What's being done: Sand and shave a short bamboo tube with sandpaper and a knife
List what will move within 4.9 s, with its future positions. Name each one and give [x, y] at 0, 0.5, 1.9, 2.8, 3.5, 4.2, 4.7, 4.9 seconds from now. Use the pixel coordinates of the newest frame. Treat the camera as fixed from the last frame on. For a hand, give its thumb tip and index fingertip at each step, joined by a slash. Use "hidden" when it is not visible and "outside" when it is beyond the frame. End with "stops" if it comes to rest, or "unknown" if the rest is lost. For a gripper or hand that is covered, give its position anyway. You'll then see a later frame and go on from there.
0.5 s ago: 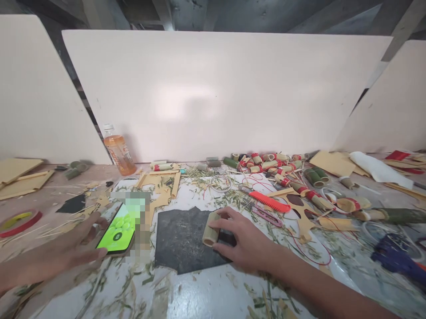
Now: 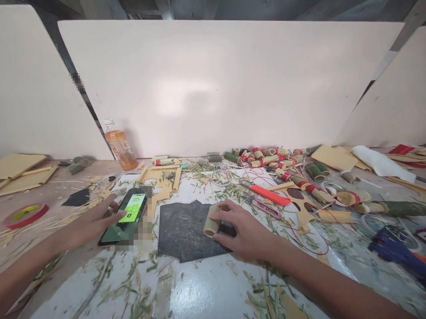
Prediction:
black smartphone: [128, 217] [128, 217] [119, 224] [119, 224] [119, 224] [119, 224] [126, 219] [125, 219]
left hand: [127, 203]/[125, 204] [127, 203]/[127, 198] [199, 258]/[197, 214] [199, 258]/[197, 214] [201, 252]/[199, 213] [200, 257]/[197, 214] [148, 202]/[131, 179] [145, 208]/[137, 184]
right hand: [217, 236]/[209, 222] [217, 237]/[209, 222] [211, 232]/[207, 218] [209, 234]/[206, 219] [210, 235]/[207, 223] [211, 229]/[207, 217] [210, 235]/[204, 222] [210, 235]/[205, 223]

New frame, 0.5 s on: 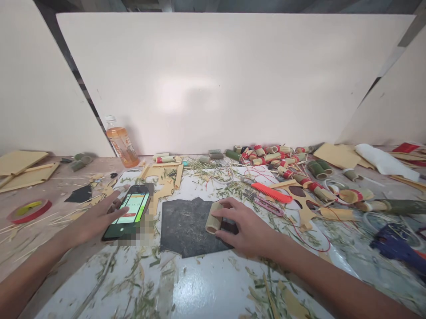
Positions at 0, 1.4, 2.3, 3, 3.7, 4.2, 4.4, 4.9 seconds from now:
black smartphone: [130, 213] [122, 220] [122, 220] [122, 220] [122, 220] [128, 216] [128, 215] [120, 210]
left hand: [130, 199]/[130, 195] [202, 254]/[199, 211] [202, 254]/[199, 211] [204, 248]/[201, 210] [202, 253]/[199, 211] [151, 199]/[133, 176] [148, 205]/[139, 180] [195, 250]/[195, 208]
right hand: [219, 233]/[211, 219] [213, 229]/[210, 215] [211, 231]/[208, 216] [212, 231]/[209, 220] [213, 226]/[209, 214] [212, 231]/[206, 219] [212, 232]/[207, 220] [212, 227]/[207, 217]

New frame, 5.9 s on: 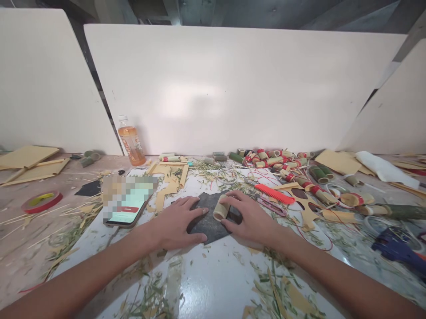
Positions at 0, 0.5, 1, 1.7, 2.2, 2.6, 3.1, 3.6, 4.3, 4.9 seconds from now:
short pale bamboo tube: [222, 208] [223, 208] [219, 215] [225, 202] [223, 207] [224, 205] [224, 204] [219, 218] [219, 226] [228, 204]
left hand: [207, 239]/[209, 210] [209, 248]/[208, 210] unknown
right hand: [225, 218]/[219, 207] [226, 219]/[219, 203] [223, 221]/[218, 213] [229, 203]/[225, 196] [236, 215]/[217, 203] [221, 213]/[223, 204] [229, 216]/[218, 203] [222, 223]/[218, 215] [223, 231]/[223, 224] [229, 211]/[225, 201]

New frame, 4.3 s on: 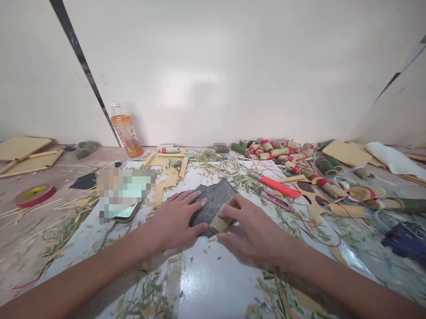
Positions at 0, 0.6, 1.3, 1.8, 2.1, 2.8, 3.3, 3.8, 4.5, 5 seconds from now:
short pale bamboo tube: [222, 221] [231, 198] [230, 205] [240, 184] [241, 187] [233, 195] [237, 187] [239, 183] [232, 196] [236, 199]
dark sandpaper sheet: [210, 206] [210, 212] [210, 215] [208, 217] [210, 218] [209, 219] [209, 219] [212, 222] [206, 235] [206, 235]
left hand: [210, 224]/[207, 199] [209, 226]/[209, 200] [207, 235]/[215, 208] [207, 208]/[206, 209] [212, 234]/[219, 207] unknown
right hand: [225, 226]/[226, 219] [232, 206]/[227, 195] [234, 217]/[229, 206] [242, 193]/[240, 179] [243, 193]/[241, 181] [234, 209]/[231, 201] [238, 194]/[234, 184] [252, 172]/[237, 176] [231, 211]/[230, 204] [232, 208]/[232, 192]

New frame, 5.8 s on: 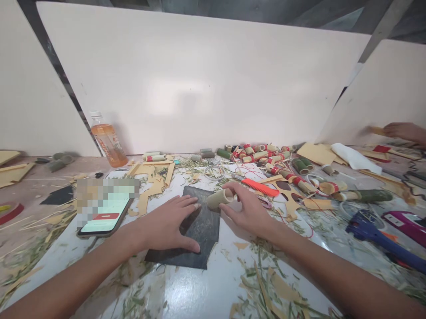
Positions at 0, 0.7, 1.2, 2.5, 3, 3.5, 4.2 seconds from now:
short pale bamboo tube: [220, 198] [218, 199] [218, 211] [223, 201] [223, 200] [225, 196] [216, 213]
dark sandpaper sheet: [194, 228] [195, 229] [194, 229] [193, 224] [196, 226] [199, 213] [191, 220]
left hand: [201, 253]/[201, 206] [196, 264]/[199, 207] [196, 266]/[199, 209] [205, 237]/[201, 208] [198, 244]/[206, 218] [202, 228]/[191, 212] [200, 245]/[202, 212]
right hand: [224, 205]/[223, 190] [218, 208]/[213, 195] [220, 226]/[211, 212] [225, 211]/[220, 197] [224, 210]/[221, 195] [226, 205]/[224, 192] [221, 229]/[213, 216]

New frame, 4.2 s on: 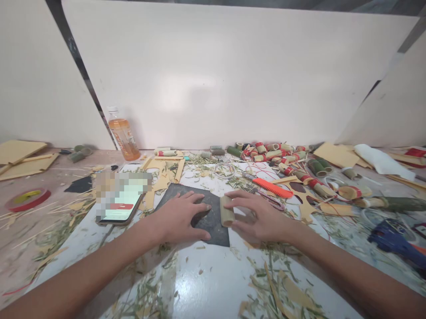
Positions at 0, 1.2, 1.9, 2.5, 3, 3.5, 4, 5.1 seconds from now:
short pale bamboo tube: [227, 211] [226, 204] [224, 205] [224, 227] [230, 189] [227, 192] [233, 183] [225, 209]
dark sandpaper sheet: [202, 216] [200, 217] [199, 218] [200, 220] [197, 217] [194, 209] [202, 217] [205, 227]
left hand: [211, 240]/[212, 209] [209, 242]/[212, 213] [210, 242]/[212, 211] [209, 245]/[212, 213] [210, 239]/[220, 218] [209, 259]/[211, 265] [203, 230]/[205, 205] [226, 224]/[225, 213]
right hand: [232, 227]/[224, 213] [230, 225]/[226, 218] [227, 218]/[218, 205] [229, 237]/[221, 225] [235, 194]/[227, 182] [233, 190]/[226, 187] [247, 175]/[229, 184] [244, 190]/[231, 197]

